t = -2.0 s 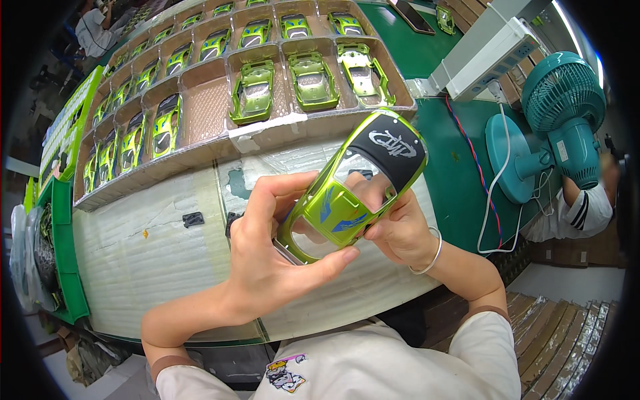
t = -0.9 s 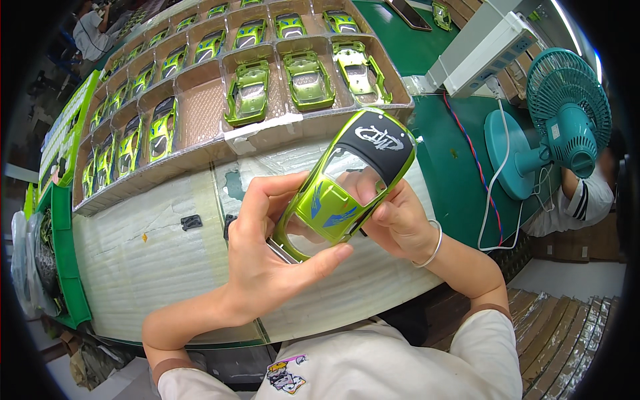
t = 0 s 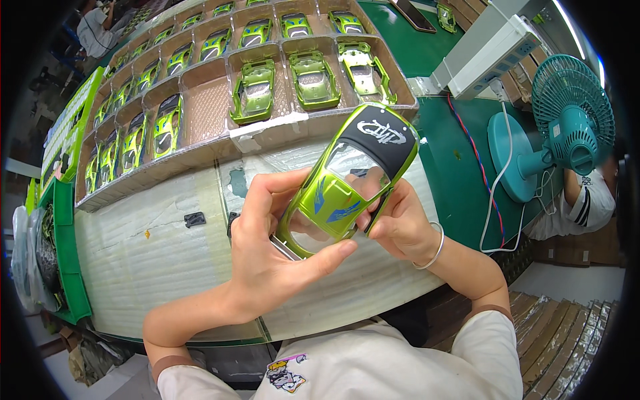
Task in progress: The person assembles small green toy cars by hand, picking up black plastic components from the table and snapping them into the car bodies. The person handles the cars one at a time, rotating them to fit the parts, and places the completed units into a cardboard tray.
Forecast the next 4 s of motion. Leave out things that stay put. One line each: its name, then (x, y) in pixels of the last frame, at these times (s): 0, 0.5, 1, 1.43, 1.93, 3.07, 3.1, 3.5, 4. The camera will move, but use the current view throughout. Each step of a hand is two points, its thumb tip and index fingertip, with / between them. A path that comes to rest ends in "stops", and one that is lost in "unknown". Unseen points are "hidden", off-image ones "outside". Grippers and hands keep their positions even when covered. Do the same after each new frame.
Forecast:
green toy car body: (346, 182) (347, 172) (366, 179) (334, 160) (207, 97) (206, 108) stops
green toy car body: (168, 125) (168, 125) (168, 125) (168, 125) (168, 125) (374, 142) (380, 145) (433, 117) (414, 138)
small black plastic door panel: hidden hidden hidden hidden hidden hidden hidden (362, 175) (344, 185)
left hand: (350, 245)/(308, 173) (344, 228)/(310, 161) (333, 219)/(343, 157) (315, 193)/(271, 114) (217, 93)/(177, 89) (352, 189)/(359, 148) (356, 196)/(369, 158) (346, 171)/(355, 154) (334, 191)/(348, 181)
right hand: (367, 236)/(352, 196) (365, 220)/(357, 172) (381, 202)/(348, 143) (400, 212)/(352, 129) (391, 180)/(356, 123) (386, 185)/(352, 136) (381, 180)/(355, 133) (434, 122)/(429, 86) (385, 178)/(423, 92)

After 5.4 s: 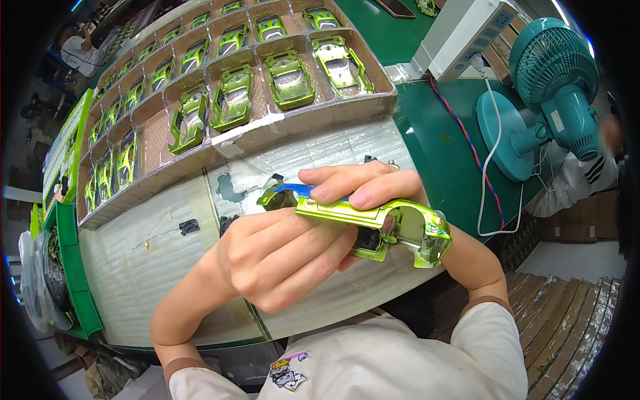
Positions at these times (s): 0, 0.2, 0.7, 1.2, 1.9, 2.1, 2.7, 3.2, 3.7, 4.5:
green toy car body: (360, 218) (363, 219) (369, 216) (366, 217) (353, 223) (352, 226) (378, 212) (380, 213) (377, 211) (318, 141)
left hand: (313, 254)/(337, 226) (321, 256)/(343, 230) (335, 253)/(356, 237) (338, 260)/(355, 239) (327, 217)/(335, 161) (334, 203)/(333, 168) (360, 251)/(354, 185) (363, 256)/(353, 193) (363, 254)/(351, 192) (293, 167)/(314, 137)
right hand: (337, 265)/(351, 200) (339, 265)/(353, 199) (341, 264)/(359, 196) (334, 265)/(356, 192) (355, 191)/(337, 145) (353, 221)/(352, 194) (355, 207)/(368, 178) (350, 212)/(364, 184) (358, 206)/(375, 179) (368, 146)/(339, 114)

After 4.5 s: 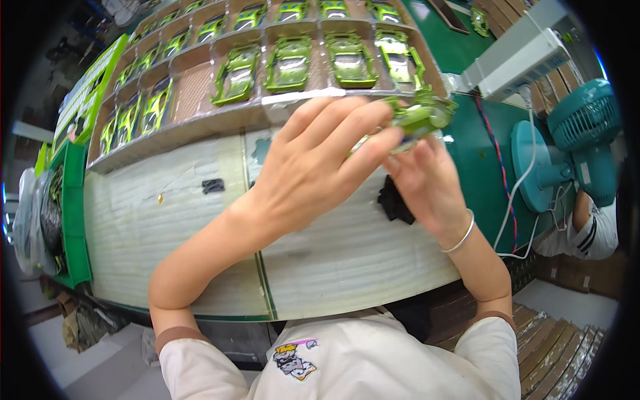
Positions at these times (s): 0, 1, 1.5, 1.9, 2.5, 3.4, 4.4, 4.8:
green toy car body: (405, 122) (397, 193) (377, 182) (368, 183) (369, 183) (361, 197) (314, 197) (326, 214)
small black plastic door panel: hidden (376, 188) (361, 152) (368, 162) (365, 165) (359, 174) hidden hidden
left hand: (348, 145)/(386, 120) (352, 189)/(352, 188) (343, 171)/(348, 159) (352, 174)/(354, 160) (348, 171)/(350, 172) (355, 183)/(357, 165) (340, 182)/(321, 152) (358, 198)/(345, 168)
right hand: (430, 142)/(398, 106) (372, 229)/(399, 150) (365, 223)/(369, 152) (348, 228)/(370, 155) (345, 232)/(370, 159) (343, 241)/(370, 171) (369, 259)/(374, 140) (370, 201)/(385, 164)

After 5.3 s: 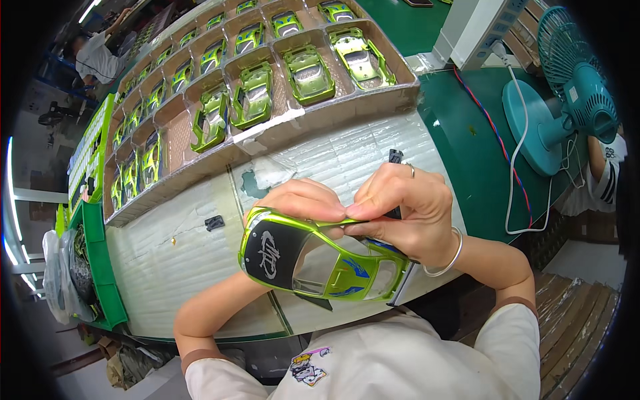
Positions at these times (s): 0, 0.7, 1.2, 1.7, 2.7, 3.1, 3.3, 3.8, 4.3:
green toy car body: (322, 259) (324, 229) (293, 194) (277, 212) (277, 211) (289, 215) (319, 173) (175, 102) (173, 140)
left hand: (349, 234)/(340, 219) (339, 211)/(340, 188) (296, 172)/(284, 148) (269, 174)/(251, 156) (275, 179)/(237, 169) (303, 189)/(282, 164) (321, 182)/(312, 131) (201, 118)/(163, 93) (169, 125)/(146, 130)
right hand: (346, 229)/(354, 214) (355, 210)/(357, 186) (348, 242)/(360, 144) (333, 249)/(333, 230) (337, 252)/(339, 235) (332, 232)/(338, 177) (344, 219)/(354, 140) (359, 182)/(352, 127) (359, 165)/(354, 126)

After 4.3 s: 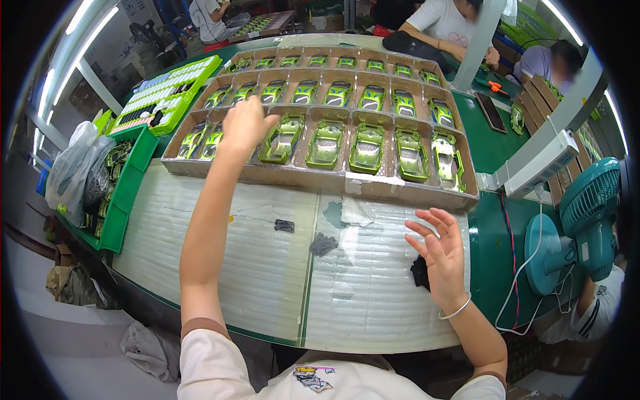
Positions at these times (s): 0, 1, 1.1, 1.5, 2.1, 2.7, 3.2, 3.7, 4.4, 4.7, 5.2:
green toy car body: (270, 137) (362, 134) (416, 200) (425, 227) (426, 238) (451, 219) (446, 224) (431, 243) (418, 260) (418, 263) (416, 265)
small black plastic door panel: hidden hidden hidden hidden hidden (380, 245) (377, 247) (410, 251) (415, 280) stops
left hand: (280, 123)/(256, 112) (354, 158)/(340, 107) (396, 221)/(417, 183) (357, 236)/(353, 222) (351, 243)/(344, 237) (369, 246)/(372, 238) (370, 249)/(374, 239) (383, 254)/(400, 241) (381, 278)/(404, 272) (385, 283)/(407, 276) (385, 284)/(405, 276)
right hand: (427, 236)/(431, 209) (439, 247)/(422, 204) (437, 254)/(412, 213) (432, 233)/(429, 203) (407, 271)/(433, 207) (430, 240)/(465, 189) (420, 249)/(458, 197) (410, 265)/(440, 220) (405, 274)/(421, 245) (405, 280)/(419, 246) (395, 284)/(415, 234)

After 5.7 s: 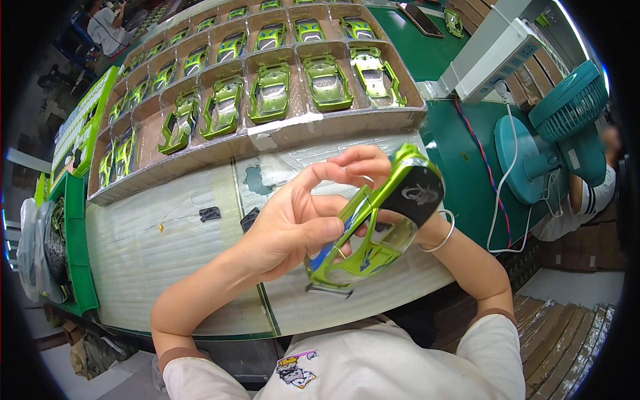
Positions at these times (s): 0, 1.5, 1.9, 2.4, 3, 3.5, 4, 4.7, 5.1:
green toy car body: (372, 220) (398, 217) (399, 218) (357, 149) (427, 120) (408, 129) (371, 190) (365, 204) (351, 197)
small black plastic door panel: hidden hidden hidden hidden hidden (334, 219) (363, 210) (346, 196) (345, 180)
left hand: (337, 228)/(346, 176) (378, 264)/(363, 204) (374, 263)/(368, 206) (328, 190)/(318, 141) (352, 234)/(366, 223) (327, 226)/(321, 214) (328, 218)/(335, 200) (322, 213)/(327, 193) (331, 190)/(324, 179)
right hand: (359, 216)/(347, 171) (379, 207)/(381, 180) (382, 216)/(391, 190) (377, 183)/(355, 137) (434, 132)/(433, 87) (390, 159)/(420, 95) (356, 222)/(379, 159) (348, 240)/(358, 165) (335, 239)/(349, 163)

